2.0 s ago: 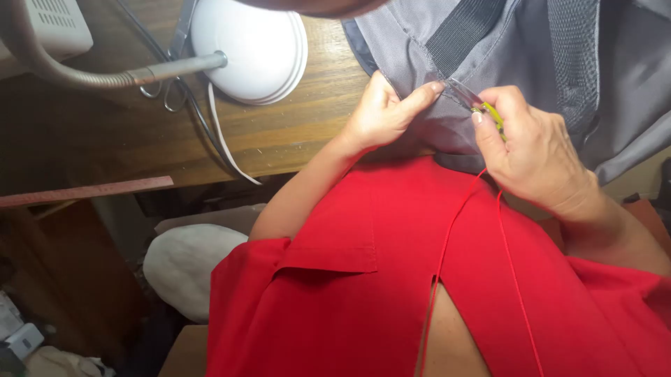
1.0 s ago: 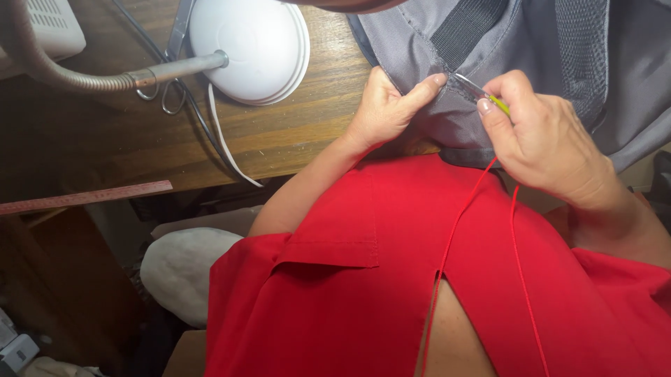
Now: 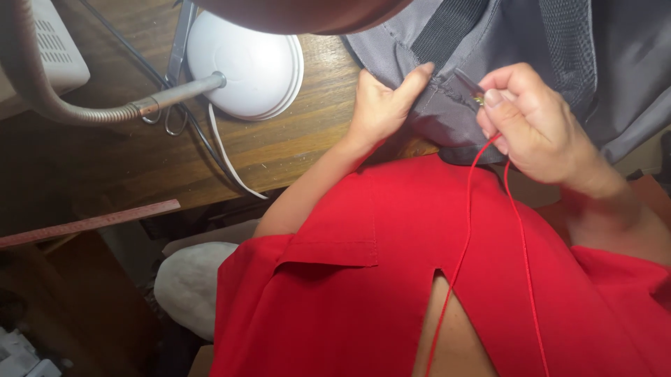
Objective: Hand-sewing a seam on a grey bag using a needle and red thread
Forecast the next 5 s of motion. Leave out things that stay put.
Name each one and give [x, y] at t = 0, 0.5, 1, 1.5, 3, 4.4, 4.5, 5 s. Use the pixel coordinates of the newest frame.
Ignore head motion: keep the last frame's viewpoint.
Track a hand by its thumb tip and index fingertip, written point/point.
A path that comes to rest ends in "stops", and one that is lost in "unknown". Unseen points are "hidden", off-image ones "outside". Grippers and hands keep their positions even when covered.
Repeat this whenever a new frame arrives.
grey bag with black straps: [519, 50] [508, 55] [503, 52] [502, 54] [567, 30] [542, 48] [523, 55] [479, 61]
yellow-handled thread snips: [477, 94] [450, 89] [441, 82] [438, 83] [479, 95] [463, 79] [453, 85] [405, 73]
left hand: [427, 64]/[427, 66] [417, 78]/[380, 101] [410, 82]/[375, 102] [414, 83]/[406, 96] [409, 72]/[409, 77] [421, 59]/[422, 70] [416, 63]/[419, 73] [381, 74]/[375, 91]
right hand: [489, 94]/[484, 93] [459, 89]/[452, 113] [452, 82]/[446, 111] [443, 84]/[447, 109] [452, 101]/[461, 74] [461, 54]/[442, 86] [453, 63]/[437, 98] [410, 73]/[411, 107]

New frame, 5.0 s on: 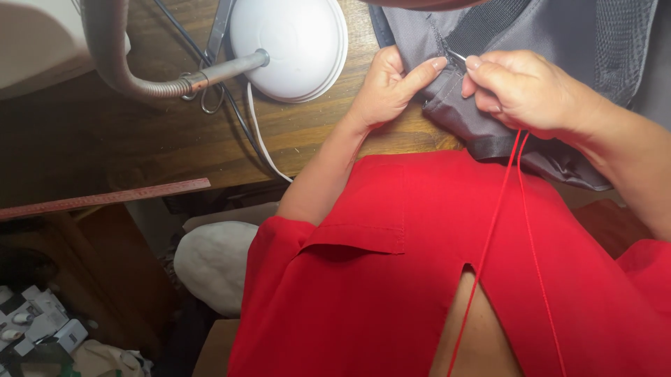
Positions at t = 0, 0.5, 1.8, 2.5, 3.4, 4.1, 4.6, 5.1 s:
grey bag with black straps: [556, 44] [534, 33] [542, 36] [545, 35] [541, 31] [538, 34] stops
yellow-handled thread snips: [464, 60] [453, 61] [446, 54] [452, 50] [449, 49] [439, 51] [442, 58] [434, 52]
left hand: [443, 63]/[433, 80] [433, 61]/[424, 81] [430, 60]/[423, 76] [429, 49]/[429, 69] [422, 55]/[427, 62] [418, 60]/[429, 56] [415, 62]/[425, 54] [416, 62]/[425, 53]
right hand: [470, 59]/[469, 95] [460, 61]/[467, 95] [451, 52]/[459, 85] [457, 50]/[459, 80] [457, 50]/[460, 85] [443, 50]/[451, 85] [448, 57]/[453, 92] [439, 50]/[446, 86]

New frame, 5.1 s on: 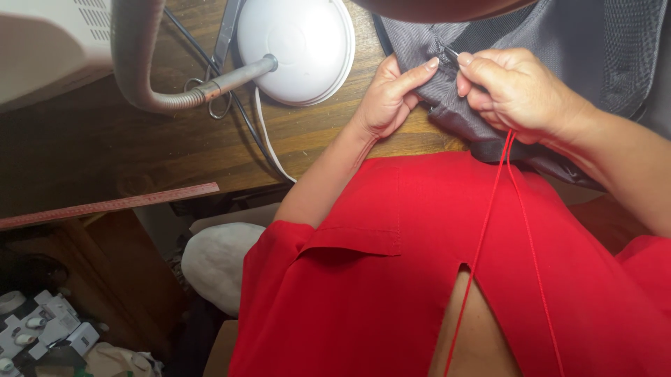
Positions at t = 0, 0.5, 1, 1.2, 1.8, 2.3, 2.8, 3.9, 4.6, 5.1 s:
yellow-handled thread snips: [456, 55] [458, 54] [459, 56] [460, 53] [465, 55] [461, 50] [469, 58] [470, 65] [480, 72] [472, 66]
left hand: [436, 64]/[445, 56] [439, 49]/[440, 60] [437, 50]/[439, 63] [437, 46]/[440, 61] [437, 47]/[434, 68] [438, 48]/[438, 66] [436, 49]/[441, 67] [431, 54]/[435, 47] stops
right hand: [461, 54]/[464, 91] [465, 55]/[461, 87] [463, 58]/[468, 89] [464, 54]/[471, 88] [470, 57]/[469, 89] [464, 52]/[469, 86] [465, 49]/[462, 82] [460, 42]/[455, 81] [462, 46]/[457, 78] [454, 37]/[456, 75]

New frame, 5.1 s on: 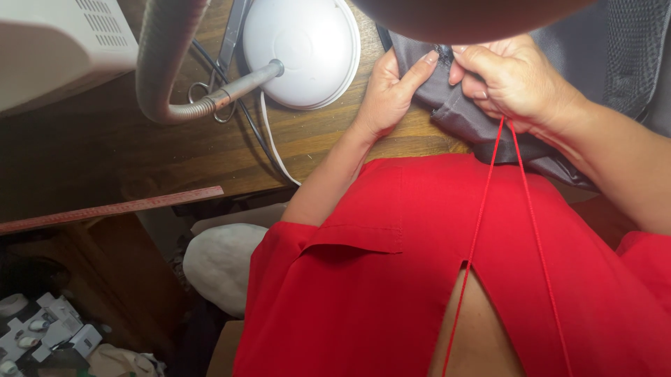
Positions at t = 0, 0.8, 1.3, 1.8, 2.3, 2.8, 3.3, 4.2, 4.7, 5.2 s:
left hand: [432, 58]/[438, 53] [429, 61]/[433, 58] [421, 38]/[424, 29] [413, 42]/[419, 29] [415, 43]/[422, 38] [415, 45]/[422, 39] [418, 44]/[424, 40] [420, 45]/[424, 42] stops
right hand: [456, 42]/[458, 79] [452, 47]/[454, 80] [469, 42]/[459, 69] [448, 37]/[446, 73] [443, 40]/[445, 75] [436, 40]/[444, 73] [435, 45]/[447, 76] [438, 48]/[459, 75] [435, 45]/[462, 71] [430, 52]/[460, 75]

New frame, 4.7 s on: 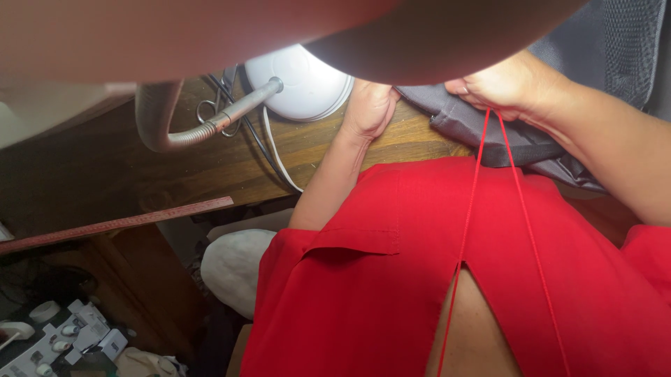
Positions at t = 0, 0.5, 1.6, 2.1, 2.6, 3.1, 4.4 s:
grey bag with black straps: [570, 57] [565, 56] [571, 53] [594, 43] [587, 57] [580, 65] [569, 84]
yellow-handled thread snips: hidden hidden [524, 93] [546, 79] [533, 112] [538, 101] [516, 109]
left hand: [421, 58]/[423, 56] [421, 61]/[424, 59] [444, 66]/[445, 69] [478, 59]/[477, 47] [477, 71]/[478, 75] [490, 94]/[495, 73] [494, 86]/[501, 76]
right hand: [433, 57]/[461, 80] [428, 65]/[460, 85] [489, 108]/[506, 94] [494, 92]/[524, 80] [499, 112]/[501, 93] [538, 108]/[542, 100] [530, 105]/[541, 145]

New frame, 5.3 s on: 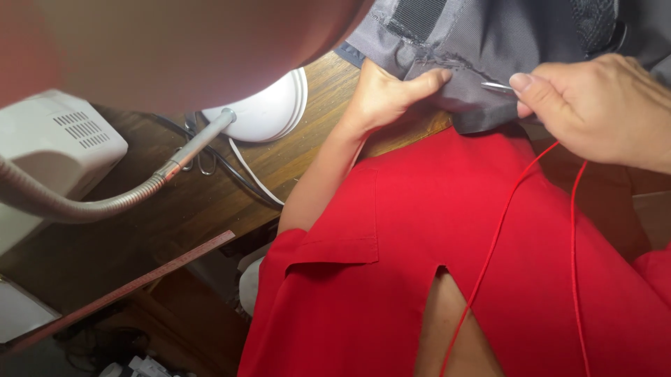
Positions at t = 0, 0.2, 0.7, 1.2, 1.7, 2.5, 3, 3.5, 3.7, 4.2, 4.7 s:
grey bag with black straps: [508, 38] [515, 37] [517, 34] [511, 37] [506, 37] [507, 27] [498, 18] [555, 21] [549, 14] outside [440, 68]
yellow-handled thread snips: [505, 88] [498, 78] [485, 69] [483, 71] [481, 75] [474, 68] [459, 61] [456, 36] [462, 28] [445, 55] outside
left hand: [445, 72]/[441, 47] [444, 68]/[440, 49] [457, 54]/[457, 44] [452, 74]/[451, 53] [447, 75]/[447, 57] [432, 57]/[433, 47] [400, 48]/[410, 55] [406, 59]/[416, 46] [409, 56]/[414, 45] [396, 42]/[400, 50] [388, 50]/[402, 40]
right hand: [521, 81]/[525, 111] [518, 73]/[525, 106] [499, 62]/[535, 89] [496, 66]/[513, 97] [494, 70]/[509, 102] [489, 64]/[510, 94] [475, 59]/[512, 78] [407, 41]/[423, 30] [423, 31]/[434, 37] [413, 47]/[415, 48] [415, 15]/outside

